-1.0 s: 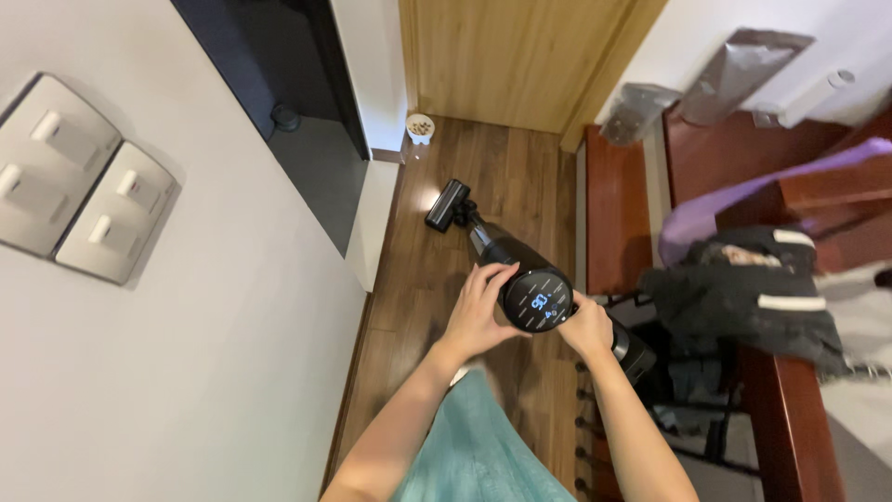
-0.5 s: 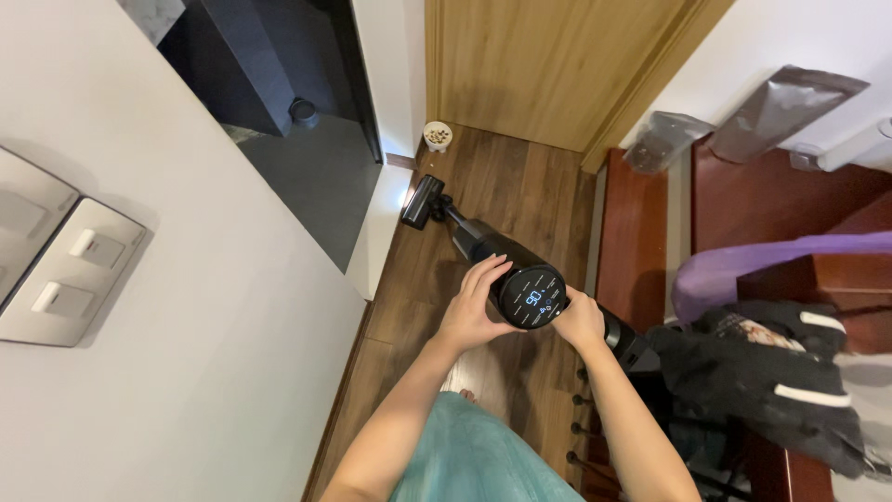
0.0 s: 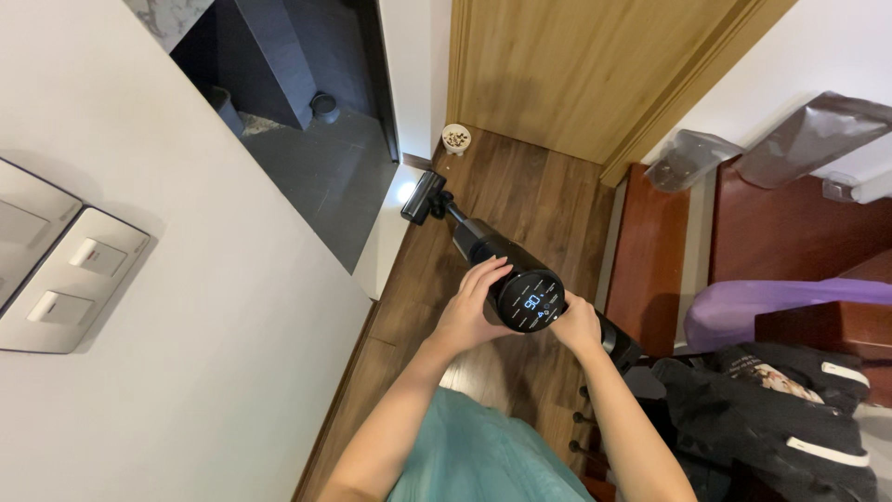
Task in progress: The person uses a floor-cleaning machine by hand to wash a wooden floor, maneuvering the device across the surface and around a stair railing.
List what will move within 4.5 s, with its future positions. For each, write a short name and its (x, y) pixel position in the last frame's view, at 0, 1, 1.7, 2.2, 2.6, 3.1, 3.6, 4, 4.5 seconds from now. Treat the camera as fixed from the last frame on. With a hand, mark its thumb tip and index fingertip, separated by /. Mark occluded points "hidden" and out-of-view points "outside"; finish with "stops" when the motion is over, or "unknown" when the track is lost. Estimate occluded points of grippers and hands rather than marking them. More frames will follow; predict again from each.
black cordless stick floor cleaner: (498, 252) (474, 227) (469, 220) (474, 230) (493, 269) (517, 330) (554, 434) (590, 486) (570, 404)
left hand: (518, 331)/(509, 268) (500, 295)/(480, 238) (497, 286)/(482, 227) (502, 301)/(493, 241) (514, 352)/(510, 291) (530, 433)/(534, 366) outside/(581, 493) outside outside/(597, 455)
right hand: (543, 310)/(548, 294) (523, 273)/(523, 250) (517, 271)/(520, 252) (525, 280)/(527, 262) (540, 325)/(546, 305) (560, 394)/(567, 374) outside/(589, 485) outside (618, 454)/(625, 431)

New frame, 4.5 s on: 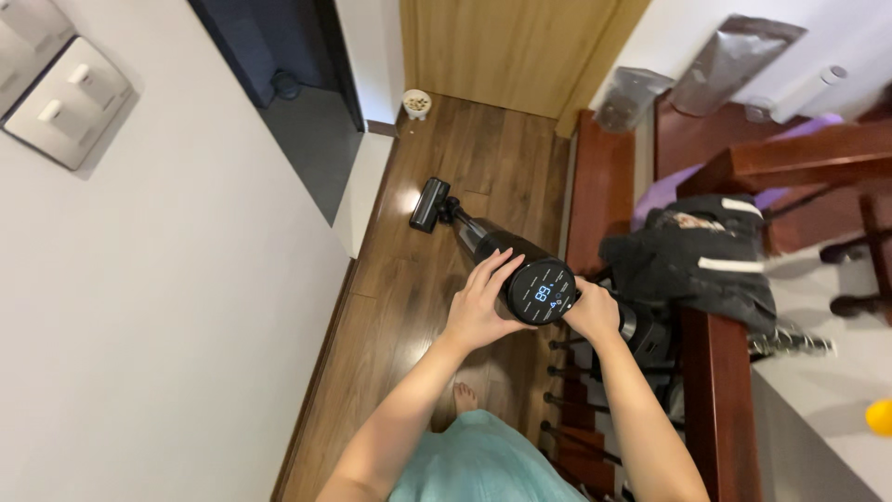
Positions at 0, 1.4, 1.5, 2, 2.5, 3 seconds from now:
black cordless stick floor cleaner: (506, 248) (443, 190) (440, 188) (434, 183) (427, 173) (438, 175)
left hand: (533, 328)/(519, 257) (484, 248)/(452, 192) (481, 244)/(448, 189) (473, 235)/(442, 181) (461, 226)/(442, 166) (469, 227)/(456, 167)
right hand: (554, 298)/(560, 281) (500, 226)/(497, 203) (498, 222)/(495, 200) (492, 215)/(490, 195) (481, 218)/(483, 203) (491, 220)/(496, 211)

